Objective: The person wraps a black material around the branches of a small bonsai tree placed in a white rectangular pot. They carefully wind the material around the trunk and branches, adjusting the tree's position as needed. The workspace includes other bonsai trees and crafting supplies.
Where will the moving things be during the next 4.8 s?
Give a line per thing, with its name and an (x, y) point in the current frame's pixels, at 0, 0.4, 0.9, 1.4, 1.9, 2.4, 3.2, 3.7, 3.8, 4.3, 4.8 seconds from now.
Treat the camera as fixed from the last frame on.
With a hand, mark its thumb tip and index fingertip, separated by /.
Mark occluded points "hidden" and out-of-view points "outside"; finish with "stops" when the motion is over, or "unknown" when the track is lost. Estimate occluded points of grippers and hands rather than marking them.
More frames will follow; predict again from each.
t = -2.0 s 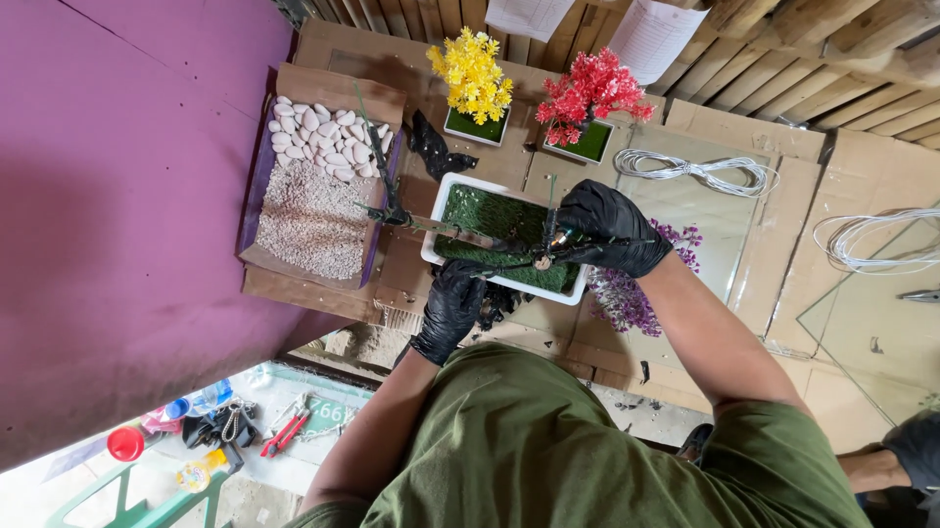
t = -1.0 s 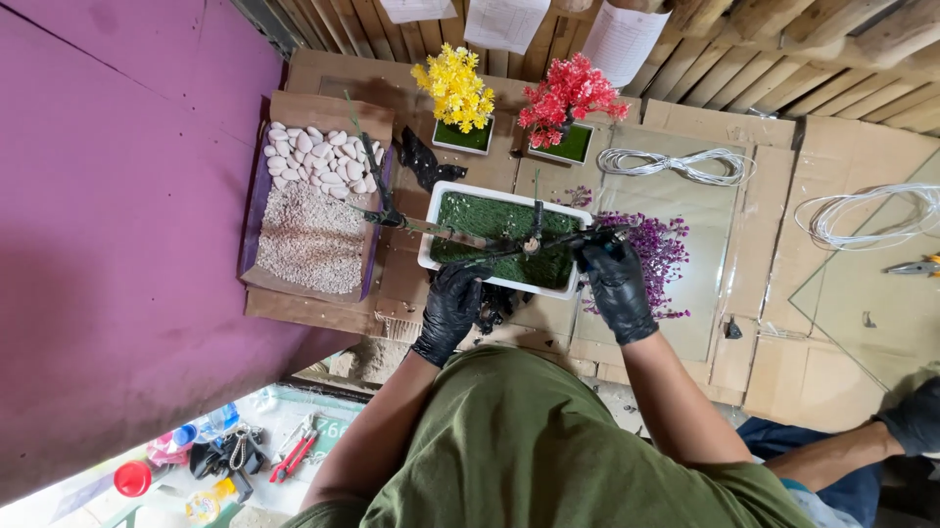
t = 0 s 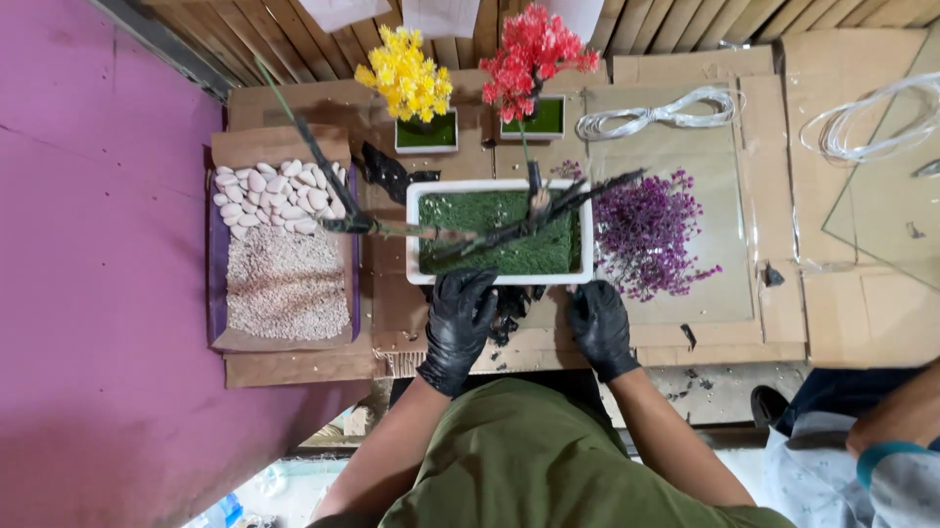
blue lighter: (574, 292) (565, 306) (567, 334) (565, 336) (568, 347) stops
long black plastic strip: hidden hidden hidden hidden (522, 304) (524, 316) (552, 359) (507, 347) (505, 349) (488, 345) (493, 316)
left hand: (495, 288)/(495, 270) (487, 298)/(492, 282) (485, 305)/(496, 290) (484, 301)/(500, 288) (451, 338)/(466, 334) (482, 338)/(492, 329) (424, 355)/(408, 318) (504, 356)/(502, 342) (497, 363)/(498, 351) (441, 366)/(444, 360) (397, 325)/(400, 315)
right hand: (575, 300)/(579, 287) (568, 312)/(572, 295) (571, 321)/(577, 301) (567, 324)/(567, 314) (522, 311)/(537, 304) (550, 324)/(549, 321) (564, 339)/(568, 325) (517, 337)/(511, 332) (528, 336)/(521, 331) (563, 314)/(558, 304) (599, 303)/(596, 295)

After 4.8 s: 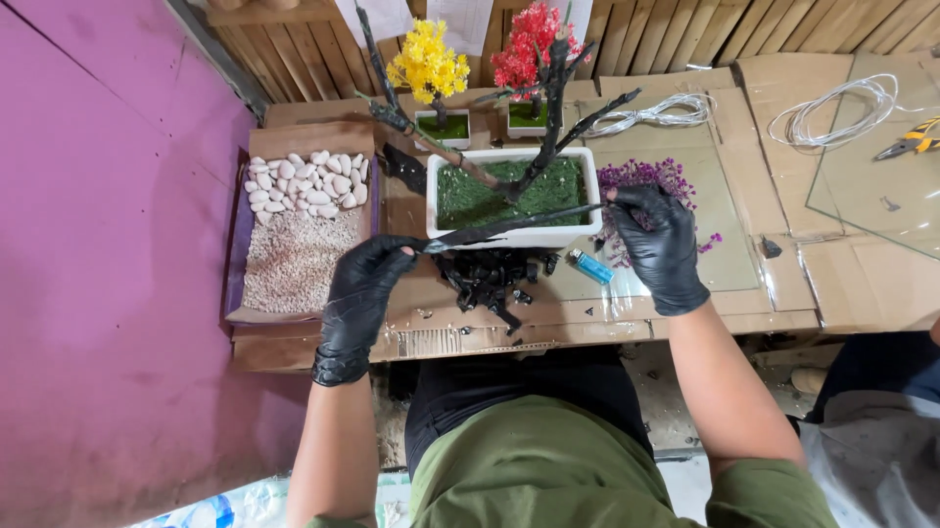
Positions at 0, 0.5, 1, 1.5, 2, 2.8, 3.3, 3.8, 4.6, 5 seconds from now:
long black plastic strip: (511, 226) (522, 219) (566, 192) (573, 262) (526, 265) (503, 270) (504, 274) (489, 259) (420, 144) (411, 118)
left hand: (420, 242)/(421, 235) (409, 213)/(414, 209) (504, 235)/(504, 227) (454, 234)/(456, 234) (462, 244)/(462, 243) (499, 273)/(491, 254) (493, 269)/(485, 253) (478, 257)/(473, 234) (388, 157)/(389, 151) (395, 143)/(391, 127)
right hand: (609, 204)/(605, 191) (635, 229)/(638, 215) (609, 217)/(643, 147) (817, 205)/(868, 179) (702, 207)/(710, 189) (502, 250)/(476, 240) (518, 279)/(515, 262) (511, 255)/(505, 240) (438, 126)/(436, 120) (422, 87)/(422, 85)

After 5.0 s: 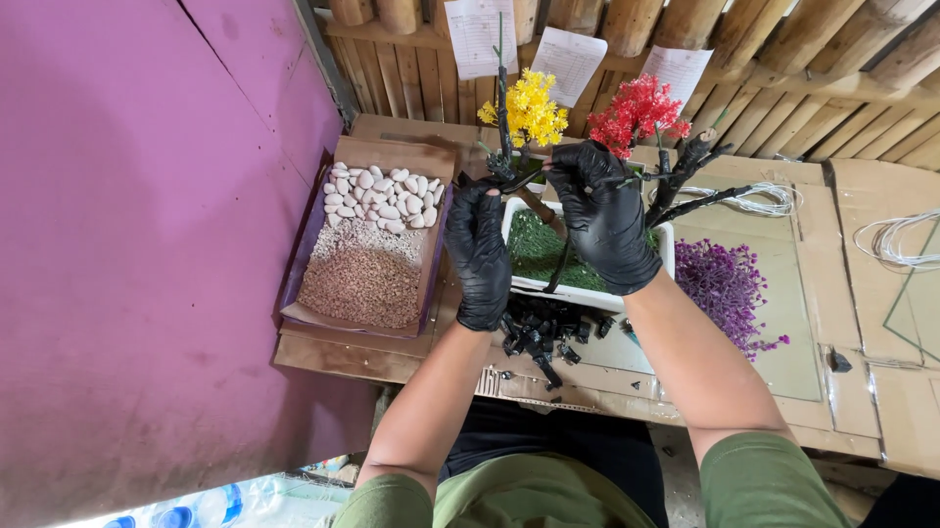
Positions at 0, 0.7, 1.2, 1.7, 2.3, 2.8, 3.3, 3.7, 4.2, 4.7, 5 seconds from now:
long black plastic strip: (523, 180) (524, 164) (558, 247) (555, 252) (562, 244) (504, 230) (526, 262) (500, 272) (499, 209) (494, 216) (496, 229)
left hand: (497, 198)/(495, 180) (509, 193)/(504, 173) (509, 176)/(499, 163) (507, 181)/(494, 164) (498, 181)/(500, 176) (506, 188)/(497, 181) stops
right hand: (547, 158)/(548, 157) (531, 143)/(535, 140) (526, 150)/(528, 143) (507, 169)/(503, 167) (516, 182)/(502, 172) (495, 264)/(485, 249) (482, 262)/(469, 237) (527, 324)/(568, 278) (492, 205)/(490, 197) (490, 226)/(495, 230) (499, 234)/(505, 234)

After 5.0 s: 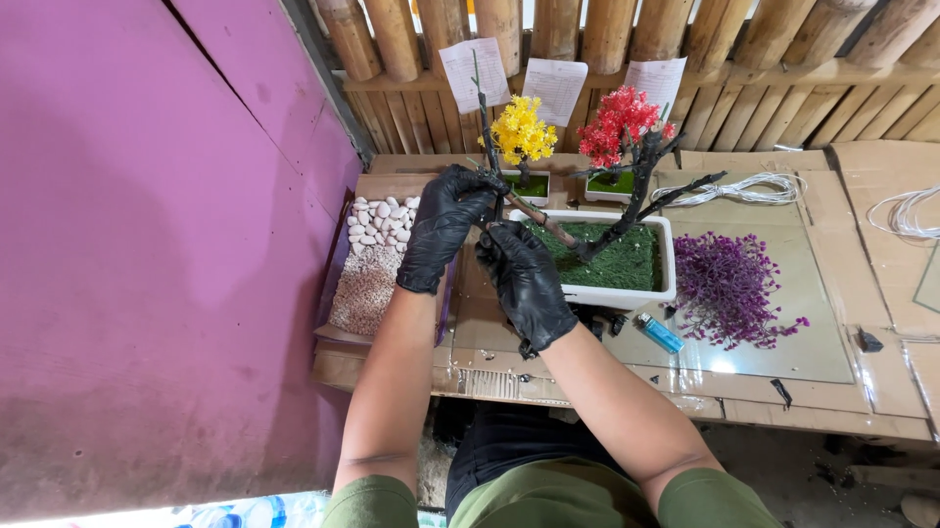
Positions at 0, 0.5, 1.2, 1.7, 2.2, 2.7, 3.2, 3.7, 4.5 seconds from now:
long black plastic strip: (489, 227) (519, 252) (513, 185) (511, 180) (515, 188) (516, 186) (499, 205) (501, 233) (488, 224)
left hand: (499, 191)/(498, 182) (504, 195)/(500, 187) (498, 195)/(494, 187) (497, 190)/(495, 183) (496, 189)/(494, 181) (509, 179)/(510, 168) (499, 204)/(493, 204) (483, 238)/(477, 239) (463, 268)/(465, 282)
right hand: (493, 231)/(497, 230) (528, 214)/(525, 213) (551, 181)/(528, 169) (546, 169)/(543, 167) (560, 176)/(558, 174) (554, 178)/(547, 175) (589, 180)/(573, 171) (557, 248)/(577, 233) (480, 237)/(471, 221)

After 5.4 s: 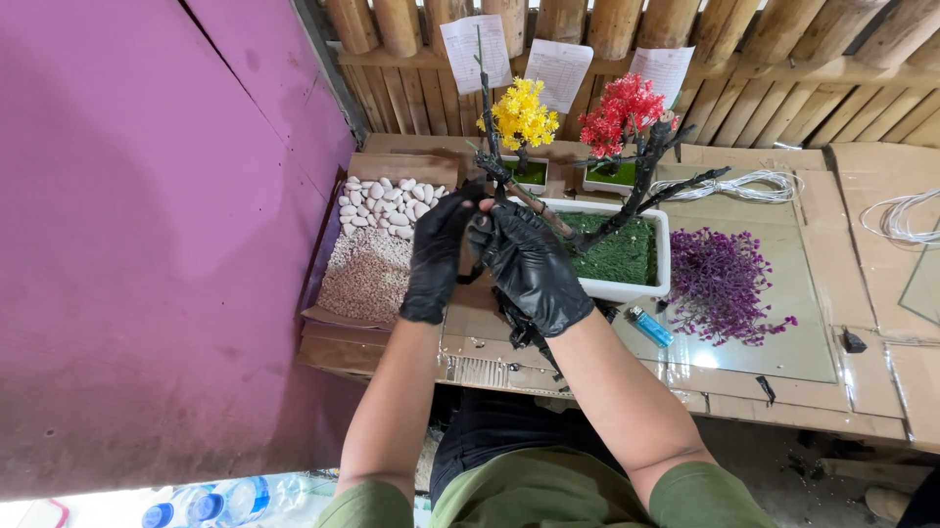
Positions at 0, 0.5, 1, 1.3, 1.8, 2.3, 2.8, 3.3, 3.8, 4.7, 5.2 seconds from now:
long black plastic strip: (479, 242) (521, 195) (526, 161) (517, 154) (521, 155) (489, 185) (483, 202) (471, 219) (473, 215) (493, 200) (480, 207)
left hand: (483, 197)/(481, 187) (502, 173)/(496, 162) (499, 175)/(496, 161) (510, 160)/(512, 147) (514, 145)/(509, 136) (483, 184)/(485, 182) (470, 217)/(466, 220) (467, 230)/(464, 243) (463, 231)/(463, 245) (499, 199)/(488, 207) (467, 208)/(460, 210)
right hand: (495, 213)/(486, 204) (551, 179)/(541, 176) (573, 164)/(561, 155) (560, 160)/(556, 154) (554, 163)/(546, 151) (602, 152)/(568, 137) (497, 220)/(503, 202) (498, 189)/(488, 190) (487, 199)/(484, 197) (493, 211)/(493, 197) (495, 209)/(489, 203)

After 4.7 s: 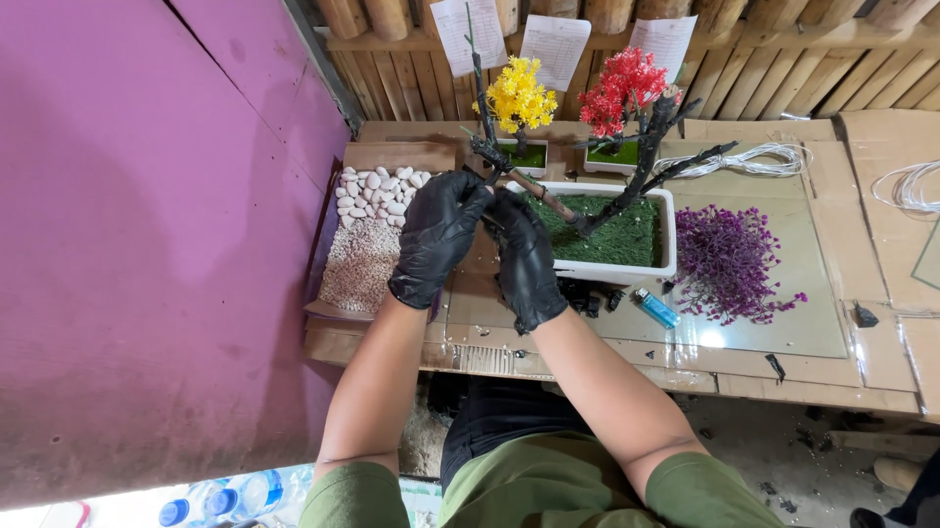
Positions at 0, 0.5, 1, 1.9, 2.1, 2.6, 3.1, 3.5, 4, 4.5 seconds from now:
long black plastic strip: (492, 188) (479, 196) (512, 191) (525, 169) (522, 165) (520, 153) (523, 136) (507, 172) (504, 199) (494, 204)
left hand: (498, 186)/(487, 195) (464, 198)/(458, 200) (505, 163)/(506, 154) (520, 162)/(514, 144) (511, 157)/(509, 137) (513, 149)/(506, 125) (521, 155)/(510, 136) (512, 170)/(503, 165) (498, 192)/(498, 192) (492, 221)/(489, 221)
right hand: (492, 200)/(492, 184) (495, 197)/(488, 190) (534, 190)/(522, 184) (565, 178)/(542, 163) (562, 171)/(534, 158) (553, 160)/(550, 152) (563, 143)/(557, 134) (588, 173)/(588, 151) (516, 206)/(514, 187) (483, 196)/(479, 188)

